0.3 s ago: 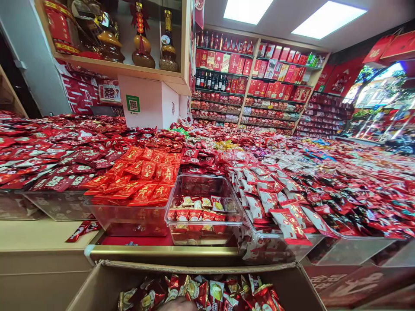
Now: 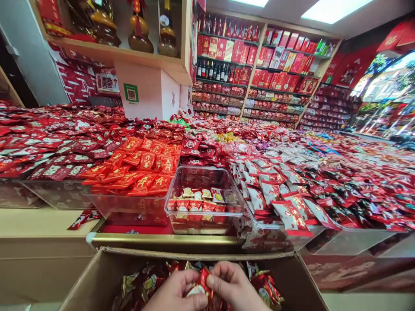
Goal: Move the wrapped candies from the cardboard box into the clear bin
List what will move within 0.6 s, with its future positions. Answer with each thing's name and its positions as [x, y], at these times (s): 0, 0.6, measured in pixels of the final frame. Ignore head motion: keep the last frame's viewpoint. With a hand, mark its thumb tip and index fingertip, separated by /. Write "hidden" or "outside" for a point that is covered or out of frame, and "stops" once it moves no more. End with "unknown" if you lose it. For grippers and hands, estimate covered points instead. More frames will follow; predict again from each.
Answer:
red and gold wrapped candy: [200, 285] [210, 276]
left hand: [212, 299]/[210, 294] [205, 274]/[215, 279]
right hand: [208, 276]/[213, 282] [220, 270]/[222, 277]

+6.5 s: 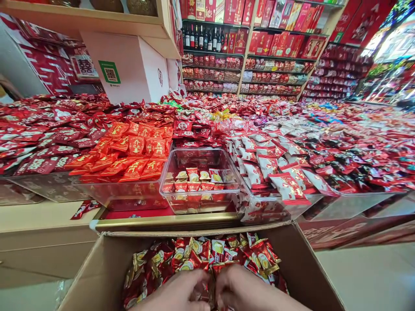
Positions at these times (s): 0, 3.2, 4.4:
red and gold wrapped candy: hidden [199, 286] [199, 267]
left hand: outside/[211, 295] [187, 310]/[189, 307] [205, 255]/[207, 253]
right hand: [221, 303]/[217, 309] [213, 304]/[207, 290] [210, 290]/[212, 286]

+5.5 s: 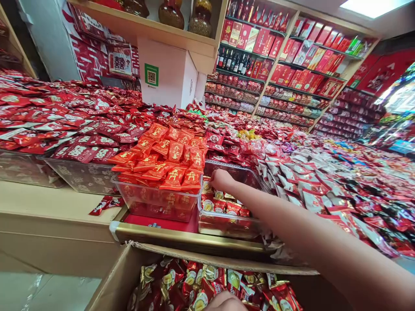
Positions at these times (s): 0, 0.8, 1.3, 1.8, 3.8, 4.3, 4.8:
red and white wrapped candy: hidden hidden [245, 300] [249, 292] hidden hidden hidden

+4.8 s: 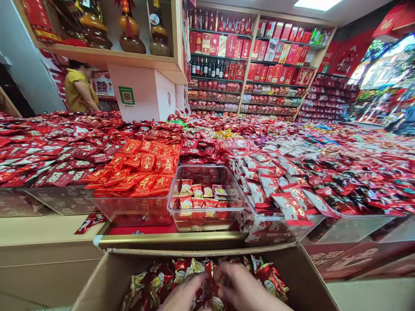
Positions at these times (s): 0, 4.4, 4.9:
red and gold wrapped candy: hidden [197, 189] [210, 189]
right hand: [221, 296]/[216, 292] [198, 199]/[201, 195] [197, 307]/outside

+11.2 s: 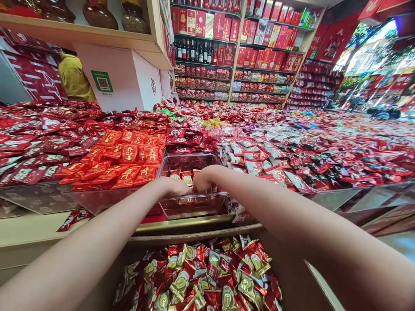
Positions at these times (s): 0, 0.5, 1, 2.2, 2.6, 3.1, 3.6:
red and gold wrapped candy: hidden hidden hidden [196, 269] [198, 169] hidden hidden
left hand: [196, 193]/[191, 196] outside outside/[211, 281] [204, 276]/[199, 246] [173, 256]/[170, 230] [176, 273]/[182, 249] [182, 280]/[195, 262]
right hand: [197, 194]/[196, 194] outside/[229, 293] unknown

